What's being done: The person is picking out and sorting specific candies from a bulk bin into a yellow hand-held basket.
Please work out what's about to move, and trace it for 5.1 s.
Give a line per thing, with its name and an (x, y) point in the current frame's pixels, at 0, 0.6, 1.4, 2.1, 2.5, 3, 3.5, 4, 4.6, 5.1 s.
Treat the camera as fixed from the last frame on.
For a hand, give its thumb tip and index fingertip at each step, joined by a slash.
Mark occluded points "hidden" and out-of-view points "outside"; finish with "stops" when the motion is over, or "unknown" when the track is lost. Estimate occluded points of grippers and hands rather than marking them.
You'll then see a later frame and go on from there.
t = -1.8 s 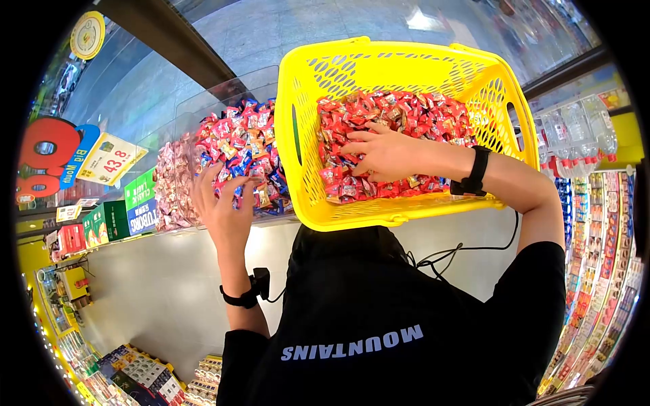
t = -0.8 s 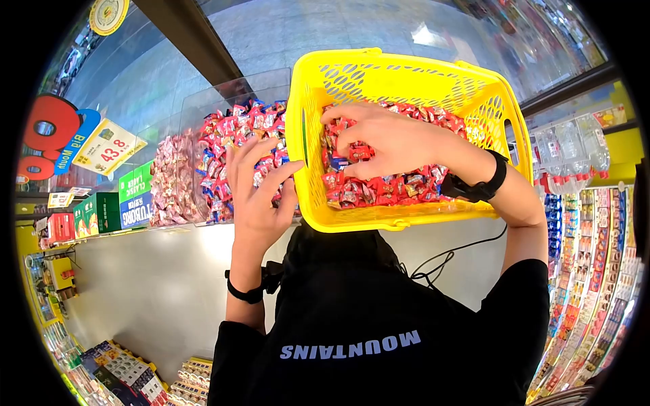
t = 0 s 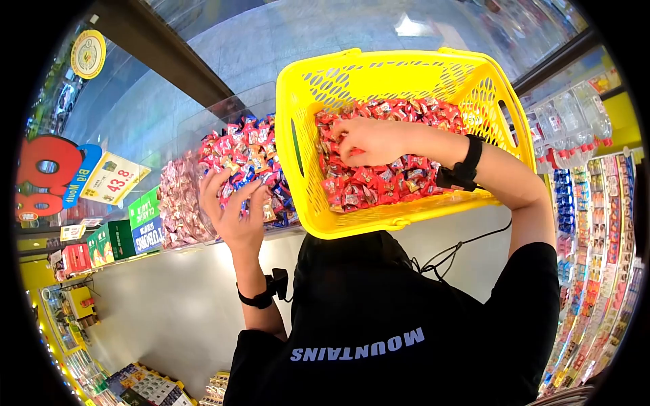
left hand: (263, 188)/(257, 185) (263, 190)/(261, 181) (289, 198)/(287, 195) (261, 195)/(256, 185) (305, 195)/(296, 179) (258, 189)/(252, 187) (285, 212)/(268, 169) (279, 196)/(260, 160) (287, 236)/(286, 206) (255, 186)/(250, 169)
right hand: (352, 168)/(349, 165) (365, 171)/(357, 163) (333, 187)/(331, 171) (350, 172)/(350, 169) (331, 174)/(333, 169) (352, 176)/(342, 164) (353, 187)/(343, 169) (350, 171)/(351, 165) (285, 230)/(261, 219) (395, 201)/(381, 187)

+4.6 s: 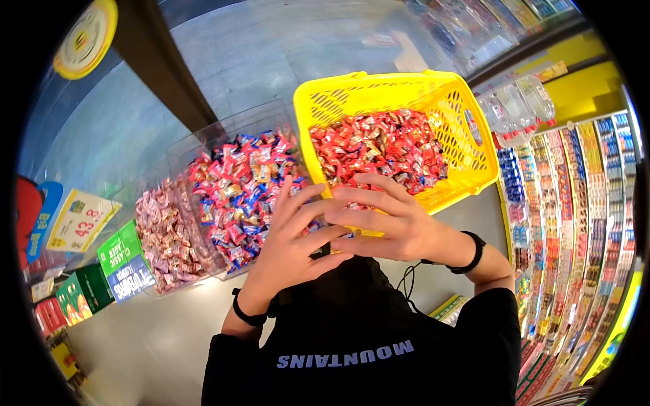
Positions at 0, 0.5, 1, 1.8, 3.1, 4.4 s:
left hand: (342, 252)/(343, 226) (281, 210)/(277, 194) (451, 128)/(466, 108) (411, 162)/(409, 151) (281, 192)/(282, 169) (388, 212)/(385, 202)
right hand: (351, 247)/(336, 243) (421, 207)/(414, 199) (480, 159)/(483, 146) (481, 159)/(485, 150) (436, 143)/(436, 137) (429, 213)/(417, 197)

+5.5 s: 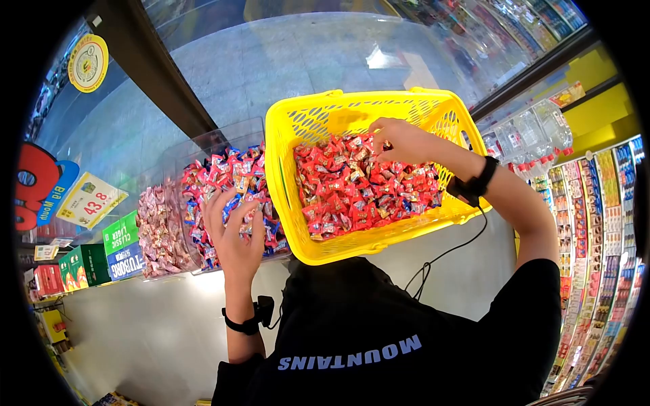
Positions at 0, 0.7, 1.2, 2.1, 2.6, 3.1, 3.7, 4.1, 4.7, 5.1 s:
pale pink wrapped candy: hidden hidden hidden hidden (352, 194) (290, 234) hidden hidden hidden hidden
left hand: (255, 215)/(252, 205) (354, 243)/(353, 221) (250, 222)/(241, 217) (254, 223)/(250, 217) (309, 225)/(302, 210) (286, 242)/(280, 235) (165, 252)/(158, 249) (190, 242)/(184, 243) (410, 131)/(411, 126) (377, 150)/(379, 144)
right hand: (379, 162)/(381, 155) (385, 244)/(387, 241) (378, 163)/(366, 160) (360, 162)/(361, 153) (353, 201)/(352, 189) (307, 234)/(293, 226) (302, 222)/(284, 212) (346, 220)/(335, 208) (447, 197)/(449, 186) (445, 198)/(447, 187)

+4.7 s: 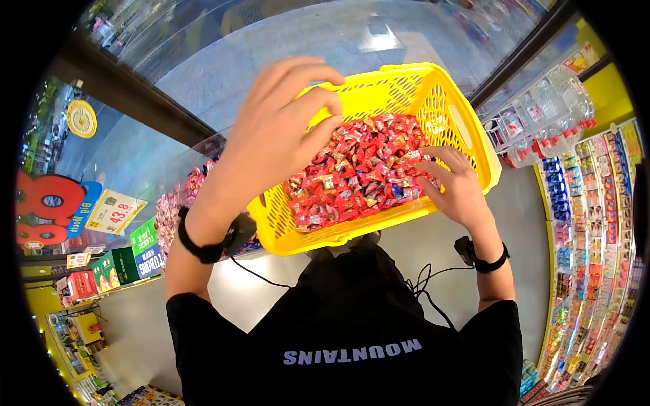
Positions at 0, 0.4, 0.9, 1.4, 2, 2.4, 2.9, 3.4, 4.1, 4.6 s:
pink and silver wrapped candy: hidden hidden hidden hidden (325, 144) (225, 218) hidden hidden hidden hidden
left hand: (328, 118)/(324, 113) (358, 137)/(360, 131) (353, 143)/(352, 137) (345, 146)/(348, 136) (324, 147)/(316, 140) (233, 210)/(225, 208) (247, 215)/(239, 212) (248, 217)/(240, 212) (278, 252)/(260, 229) (172, 245)/(165, 244)
right hand: (423, 181)/(422, 169) (420, 183)/(421, 170) (419, 183)/(420, 170) (419, 181)/(421, 170) (420, 180)/(422, 173) (411, 181)/(411, 170) (348, 163)/(337, 147) (347, 160)/(343, 149) (288, 248)/(275, 242) (303, 210)/(287, 198)

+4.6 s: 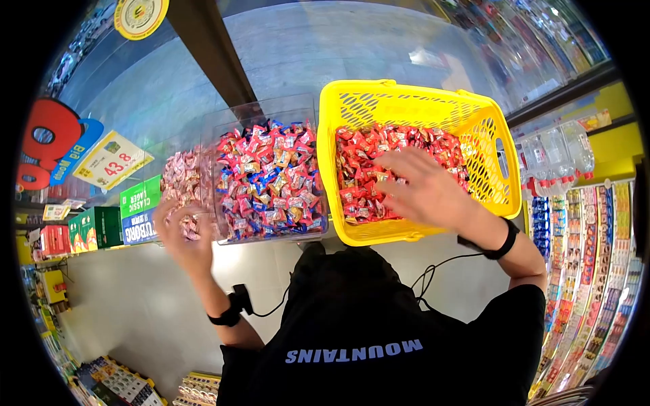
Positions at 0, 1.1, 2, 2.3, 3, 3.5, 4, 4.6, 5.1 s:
pink and white wrapped candy: hidden hidden hidden hidden (388, 150) (327, 179) hidden hidden hidden
left hand: (202, 214)/(194, 212) (297, 196)/(302, 199) (351, 197)/(351, 187) (288, 189)/(283, 180) (341, 189)/(337, 167) (329, 186)/(321, 177) (297, 200)/(284, 161) (353, 198)/(344, 171) (313, 183)/(306, 179)
right hand: (390, 202)/(381, 187) (411, 161)/(399, 148) (399, 201)/(379, 183) (418, 165)/(404, 153) (417, 183)/(402, 158) (398, 183)/(376, 157) (401, 166)/(390, 148) (391, 203)/(372, 190) (394, 177)/(375, 159)

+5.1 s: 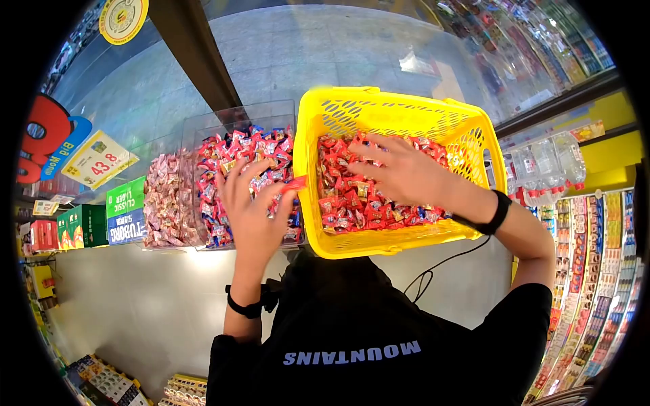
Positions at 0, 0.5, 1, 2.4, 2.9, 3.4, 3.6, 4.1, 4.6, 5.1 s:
red wrapped candy: hidden (246, 191) (311, 197) hidden hidden hidden hidden hidden hidden hidden
gold wrapped candy: hidden hidden hidden hidden hidden (366, 157) (358, 187) (341, 230) hidden hidden
left hand: (288, 193)/(280, 189) (246, 195)/(239, 195) (303, 205)/(294, 199) (337, 208)/(334, 196) (261, 202)/(249, 193) (283, 200)/(271, 181) (338, 230)/(336, 193) (331, 226)/(340, 217) (271, 186)/(272, 162) (455, 187)/(461, 179)
right hand: (373, 188)/(353, 170) (383, 173)/(363, 156) (391, 172)/(371, 157) (355, 201)/(342, 186) (378, 157)/(374, 148) (372, 162)/(366, 156) (361, 214)/(347, 206) (387, 241)/(380, 232) (472, 196)/(474, 182) (480, 196)/(485, 184)

